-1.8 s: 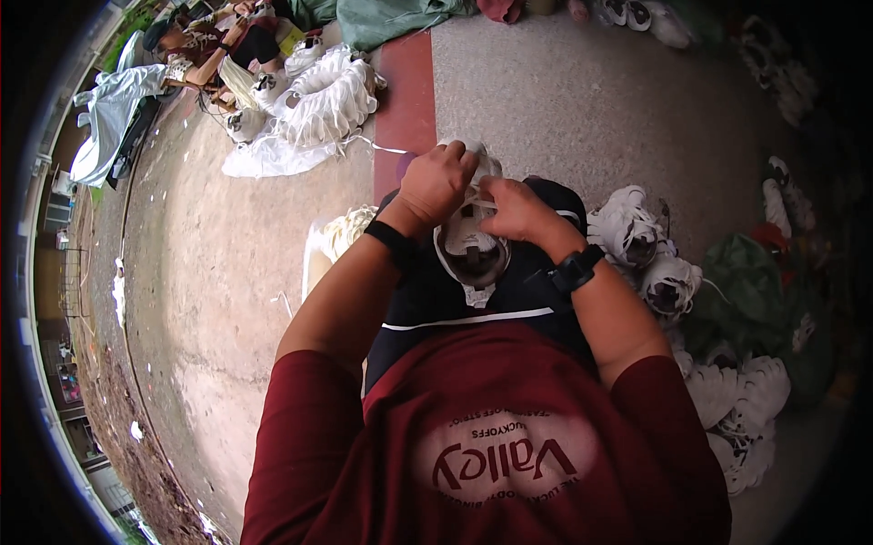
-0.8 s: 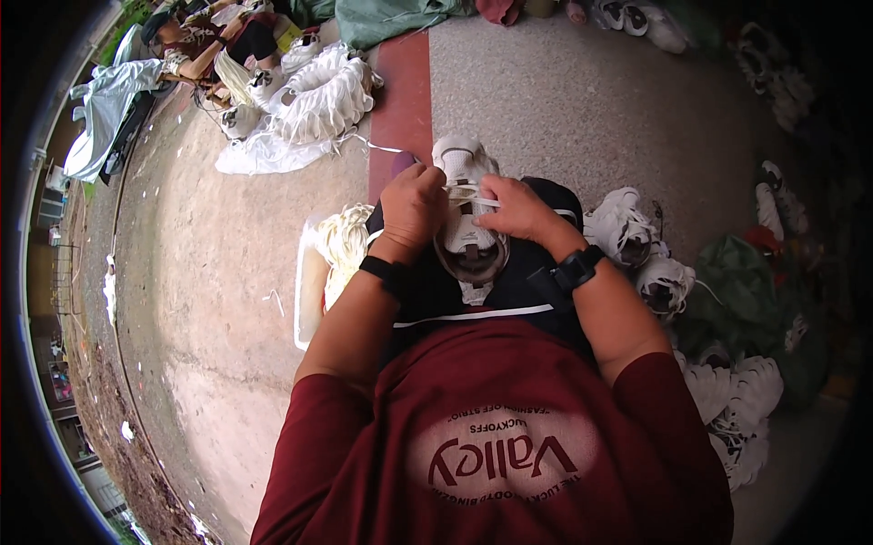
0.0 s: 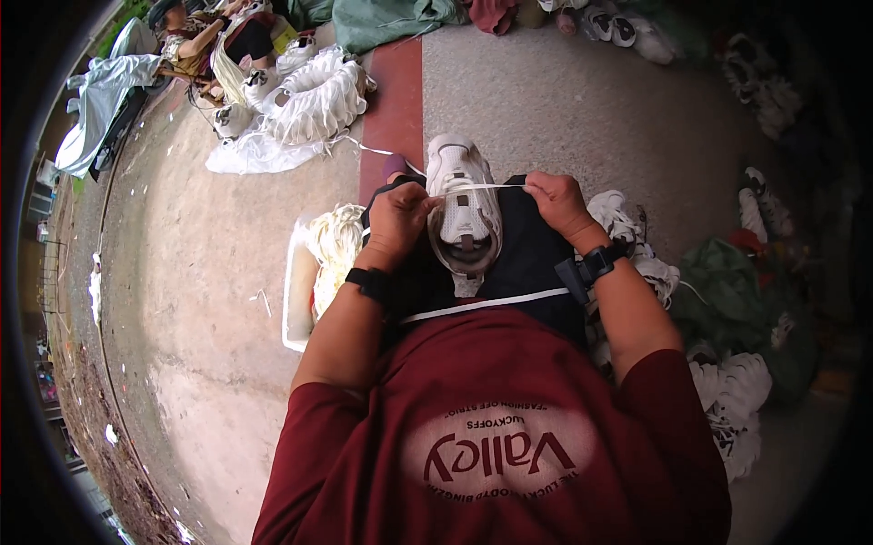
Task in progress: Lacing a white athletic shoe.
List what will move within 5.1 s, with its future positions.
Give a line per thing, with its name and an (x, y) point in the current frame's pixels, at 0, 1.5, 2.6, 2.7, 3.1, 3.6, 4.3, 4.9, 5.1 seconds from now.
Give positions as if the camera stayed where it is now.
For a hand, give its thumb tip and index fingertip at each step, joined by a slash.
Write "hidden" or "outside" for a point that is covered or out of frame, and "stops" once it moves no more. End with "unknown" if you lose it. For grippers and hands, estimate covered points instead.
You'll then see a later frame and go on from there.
white shoelace: (467, 188) (473, 183) (446, 194) (449, 194) (454, 190) (469, 191) stops
left hand: (436, 198)/(424, 202) (461, 182)/(465, 169) (413, 220)/(411, 224) (422, 232)/(414, 235) (399, 189)/(404, 203) (451, 207)/(431, 194) (427, 199)/(415, 198) (306, 249)/(304, 250) (278, 236)/(275, 237)
right hand: (529, 186)/(532, 187) (470, 215)/(477, 178) (476, 220)/(486, 183) (476, 219)/(485, 182) (496, 180)/(504, 173) (645, 186)/(651, 183) (505, 177)/(500, 174) (622, 208)/(621, 208) (636, 155)/(635, 154)

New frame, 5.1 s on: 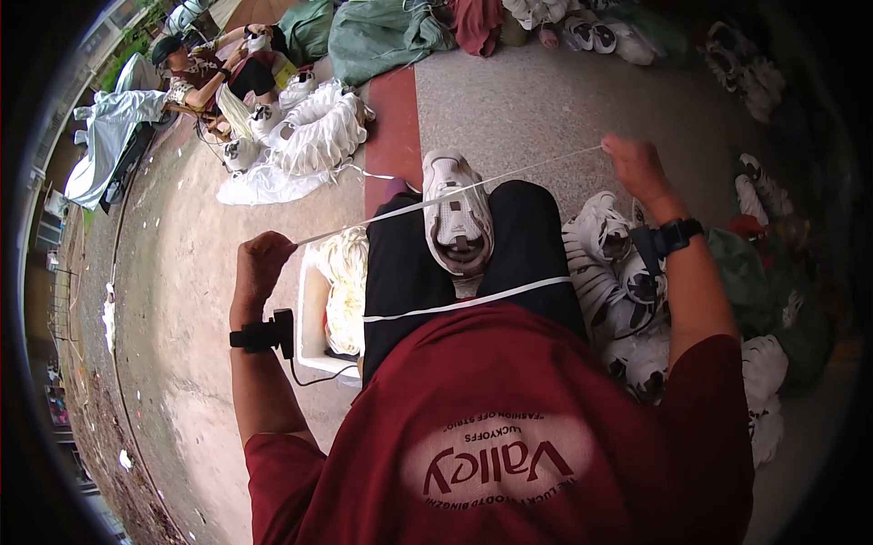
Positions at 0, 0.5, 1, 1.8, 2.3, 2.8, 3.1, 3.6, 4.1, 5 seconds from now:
left hand: (291, 249)/(288, 250) (424, 199)/(418, 188) (359, 233)/(353, 233) (296, 352)/(293, 357) (419, 210)/(417, 218) (452, 211)/(449, 217) (466, 198)/(459, 198) (459, 225)/(455, 224) (432, 199)/(429, 205) (434, 204)/(428, 204)
right hand: (610, 147)/(610, 147) (602, 143)/(605, 143) (635, 206)/(635, 206) (573, 240)/(578, 243) (477, 193)/(486, 195) (471, 194)/(476, 194) (474, 207)/(476, 204) (480, 203)/(483, 204) (450, 209)/(451, 206) (450, 213)/(444, 201)

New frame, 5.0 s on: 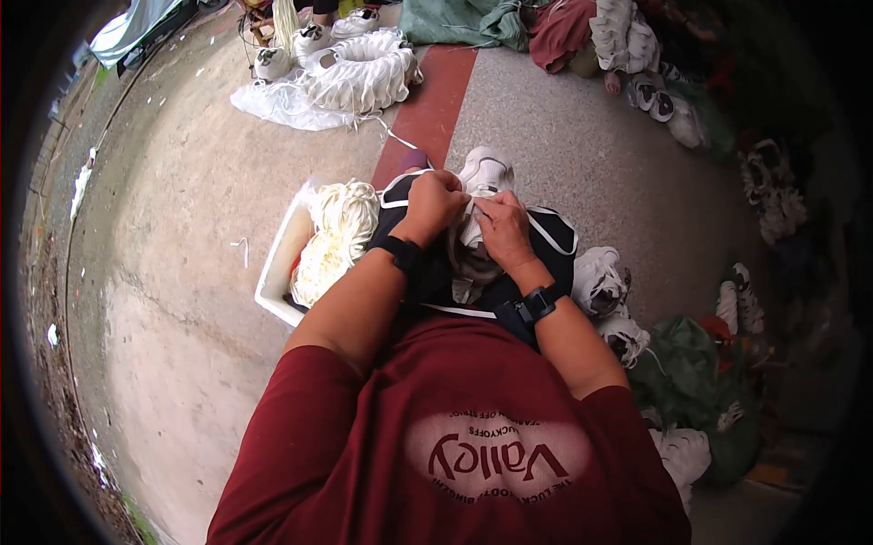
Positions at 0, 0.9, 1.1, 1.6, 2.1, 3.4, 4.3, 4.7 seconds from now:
white shoelace: (475, 195) (469, 203) (499, 206) (478, 203) (478, 200) (489, 203) (499, 202) (498, 200)
left hand: (464, 198)/(458, 195) (459, 210)/(458, 207) (476, 206)/(476, 199) (465, 212)/(467, 209) (463, 219)/(463, 218) (467, 215)/(467, 214) (481, 216)/(483, 212) (497, 175)/(494, 182)
right hand: (478, 215)/(476, 200) (487, 213)/(485, 216) (544, 214)/(544, 220) (487, 229)/(482, 219) (484, 228)/(481, 223) (508, 202)/(507, 203) stops

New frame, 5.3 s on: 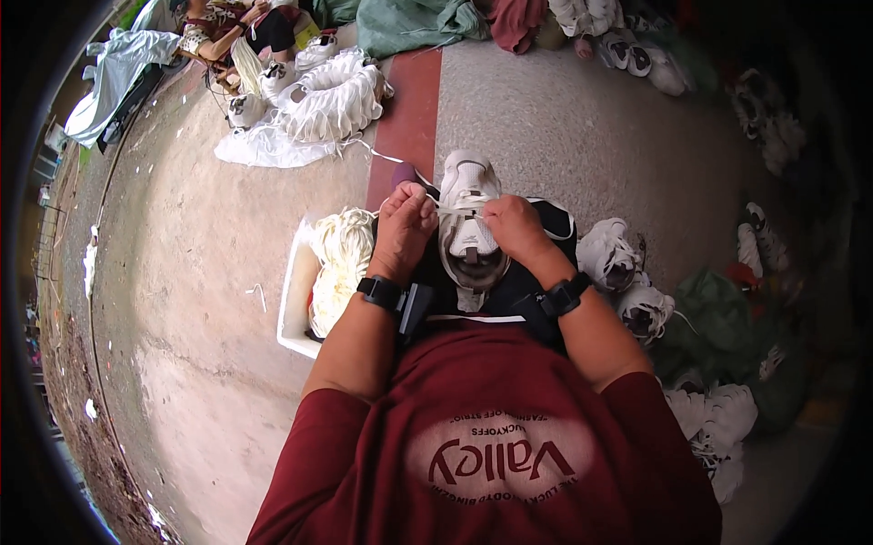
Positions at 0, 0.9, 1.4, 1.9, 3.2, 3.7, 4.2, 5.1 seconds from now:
white shoelace: (464, 207) (467, 206) (467, 206) (471, 213) (478, 201) (487, 198) (492, 198) (482, 199)
left hand: (421, 191)/(421, 195) (434, 178)/(434, 181) (434, 180)/(434, 185) (458, 234)/(456, 226) (469, 220)/(471, 204) (473, 222)/(473, 206) (479, 222)/(475, 212) (471, 225)/(474, 207)

